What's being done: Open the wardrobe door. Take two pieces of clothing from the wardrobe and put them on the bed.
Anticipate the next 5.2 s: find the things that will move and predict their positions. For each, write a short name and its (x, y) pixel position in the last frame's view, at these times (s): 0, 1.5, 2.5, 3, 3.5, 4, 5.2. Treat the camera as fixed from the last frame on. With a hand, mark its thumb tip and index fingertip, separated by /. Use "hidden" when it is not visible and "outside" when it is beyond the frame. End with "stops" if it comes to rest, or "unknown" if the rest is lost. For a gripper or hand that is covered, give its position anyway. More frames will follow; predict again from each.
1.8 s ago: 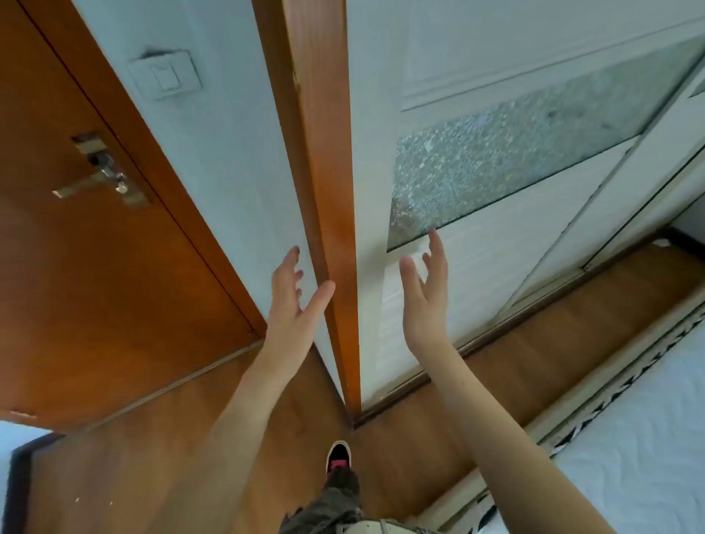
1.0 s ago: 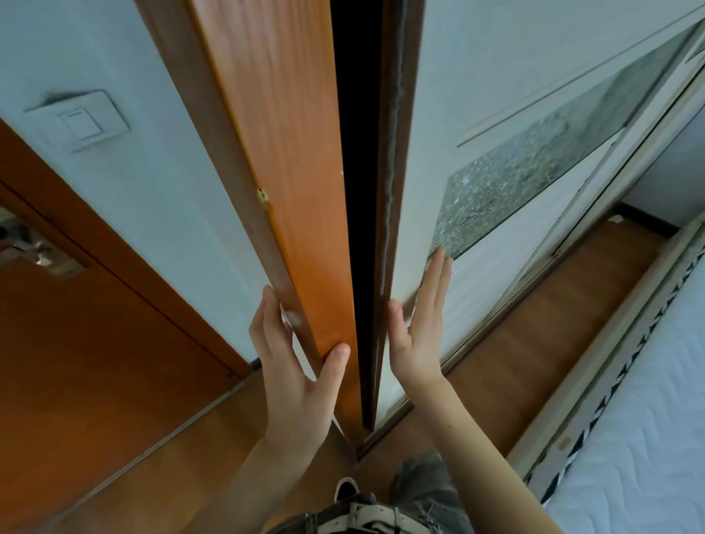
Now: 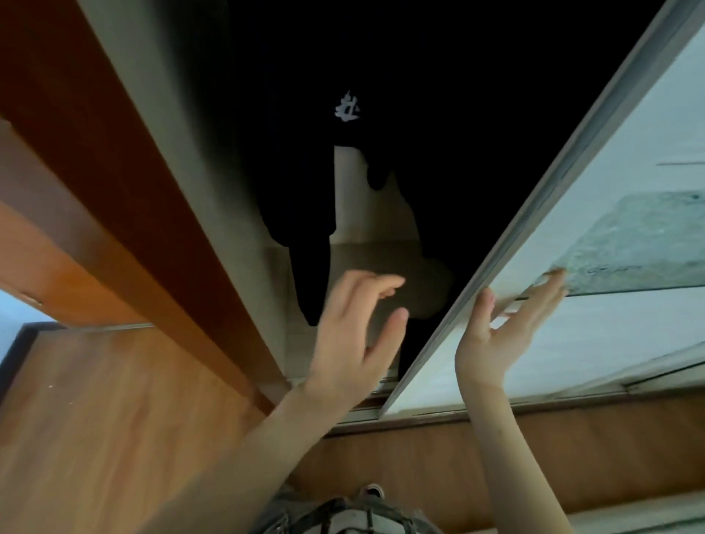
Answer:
white sliding wardrobe door: (628, 248) outside hidden hidden hidden outside hidden
black Li-Ning T-shirt on blue hanger: (292, 132) (292, 132) (292, 132) (282, 112) (281, 95) (315, 295) outside
navy shorts on purple hanger: (380, 94) (380, 94) (380, 94) (476, 46) (488, 64) (508, 332) outside
left hand: (388, 306)/(390, 281) outside outside outside outside (350, 191)/(353, 217) outside
right hand: (491, 285)/(560, 278) outside outside outside outside (538, 217)/(531, 227) unknown

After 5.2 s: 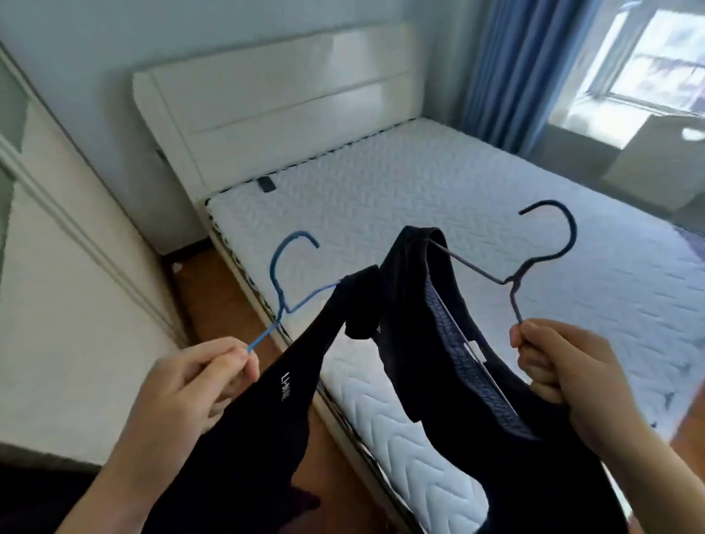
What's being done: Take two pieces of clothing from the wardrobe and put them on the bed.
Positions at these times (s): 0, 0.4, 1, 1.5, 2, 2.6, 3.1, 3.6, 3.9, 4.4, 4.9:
black Li-Ning T-shirt on blue hanger: (248, 451) (353, 346) (642, 471) outside (682, 495) (466, 410) (407, 390) (475, 412) stops
navy shorts on purple hanger: (496, 440) outside outside outside outside (520, 515) (496, 440) (484, 433) (491, 430) (503, 399) (410, 349)
left hand: (242, 348)/(253, 387) (378, 270)/(381, 315) outside outside outside (413, 316)/(417, 319) (372, 319)/(376, 325) (372, 325)/(369, 315) (372, 322)/(371, 316) (359, 280)/(362, 284) (293, 257)/(297, 258)
right hand: (518, 331)/(513, 349) outside unknown

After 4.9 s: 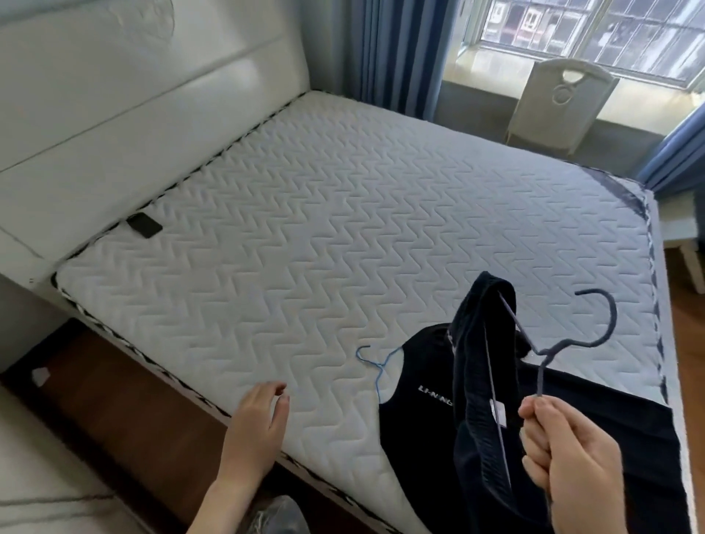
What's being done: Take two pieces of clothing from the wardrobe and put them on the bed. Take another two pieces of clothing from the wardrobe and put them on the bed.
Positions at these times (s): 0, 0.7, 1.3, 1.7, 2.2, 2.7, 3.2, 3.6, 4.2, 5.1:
navy shorts on purple hanger: (490, 451) (335, 319) (324, 326) (331, 329) (312, 322) (312, 322) (312, 322) hidden hidden hidden
left hand: (284, 395)/(285, 387) (203, 285)/(203, 282) (183, 314)/(181, 307) (184, 316)/(181, 306) (174, 281)/(180, 278) (235, 366)/(244, 363) (389, 510)/(387, 528) outside unknown
right hand: (537, 399)/(518, 417) (268, 251)/(256, 252) (223, 283)/(219, 288) (224, 289)/(227, 288) (273, 283)/(261, 282) (372, 491)/(361, 472) outside outside unknown

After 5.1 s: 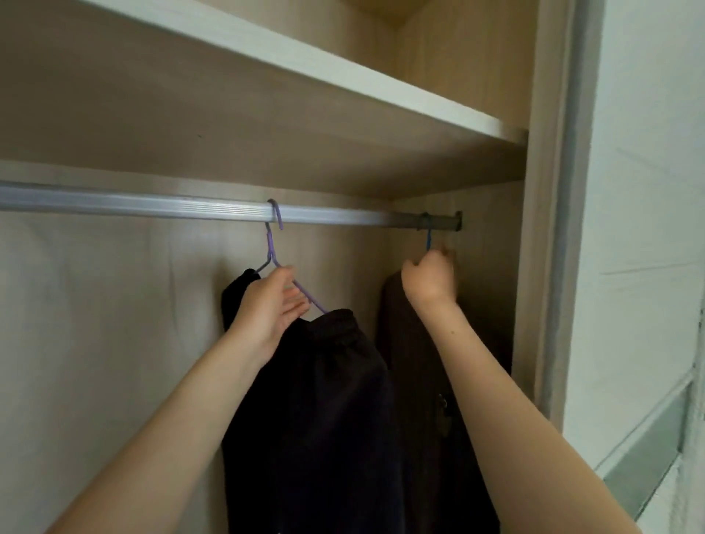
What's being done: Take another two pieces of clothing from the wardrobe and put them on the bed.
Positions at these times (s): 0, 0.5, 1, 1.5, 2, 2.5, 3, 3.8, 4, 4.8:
black drawstring pants on purple hanger: (314, 429) (308, 405) (273, 413) (228, 423) outside outside hidden hidden hidden hidden
gray T-shirt on blue hanger: (424, 407) (418, 400) (394, 394) (358, 427) (312, 493) outside hidden hidden hidden hidden
right hand: (406, 261)/(422, 257) (396, 269)/(394, 274) (377, 258)/(365, 269) (349, 316)/(339, 329) (311, 375)/(300, 394) outside unknown

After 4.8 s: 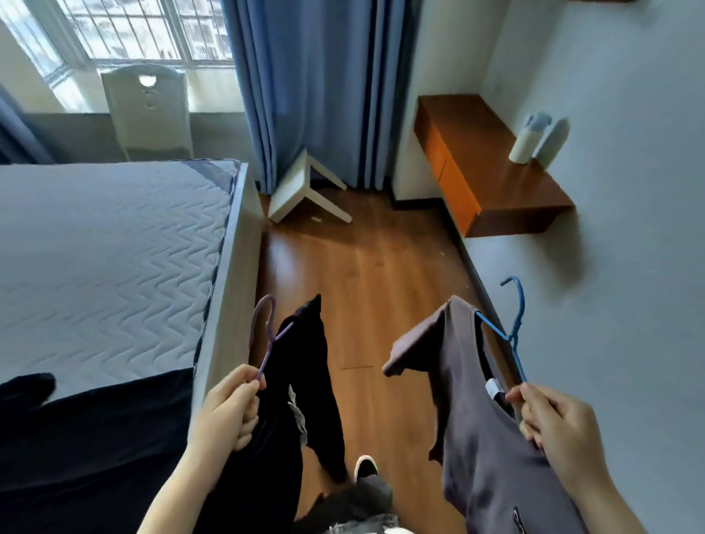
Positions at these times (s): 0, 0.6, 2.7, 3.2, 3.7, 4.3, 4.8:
black drawstring pants on purple hanger: (275, 440) (270, 268) (78, 280) (102, 315) (93, 329) stops
gray T-shirt on blue hanger: (490, 451) (370, 155) hidden (86, 238) (82, 203) (93, 170) (90, 169)
left hand: (257, 383)/(264, 392) (250, 195)/(256, 203) outside outside outside (78, 232)/(71, 233) (78, 237)/(73, 235)
right hand: (524, 386)/(514, 410) (387, 159)/(384, 168) unknown

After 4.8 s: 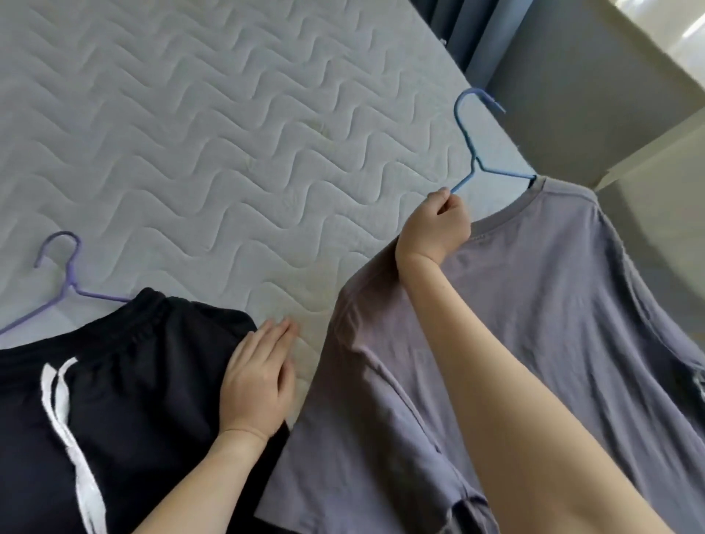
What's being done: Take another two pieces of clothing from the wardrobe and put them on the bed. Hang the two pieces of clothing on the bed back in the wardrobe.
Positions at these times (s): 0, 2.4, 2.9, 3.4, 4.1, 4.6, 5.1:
gray T-shirt on blue hanger: (518, 363) (351, 328) stops

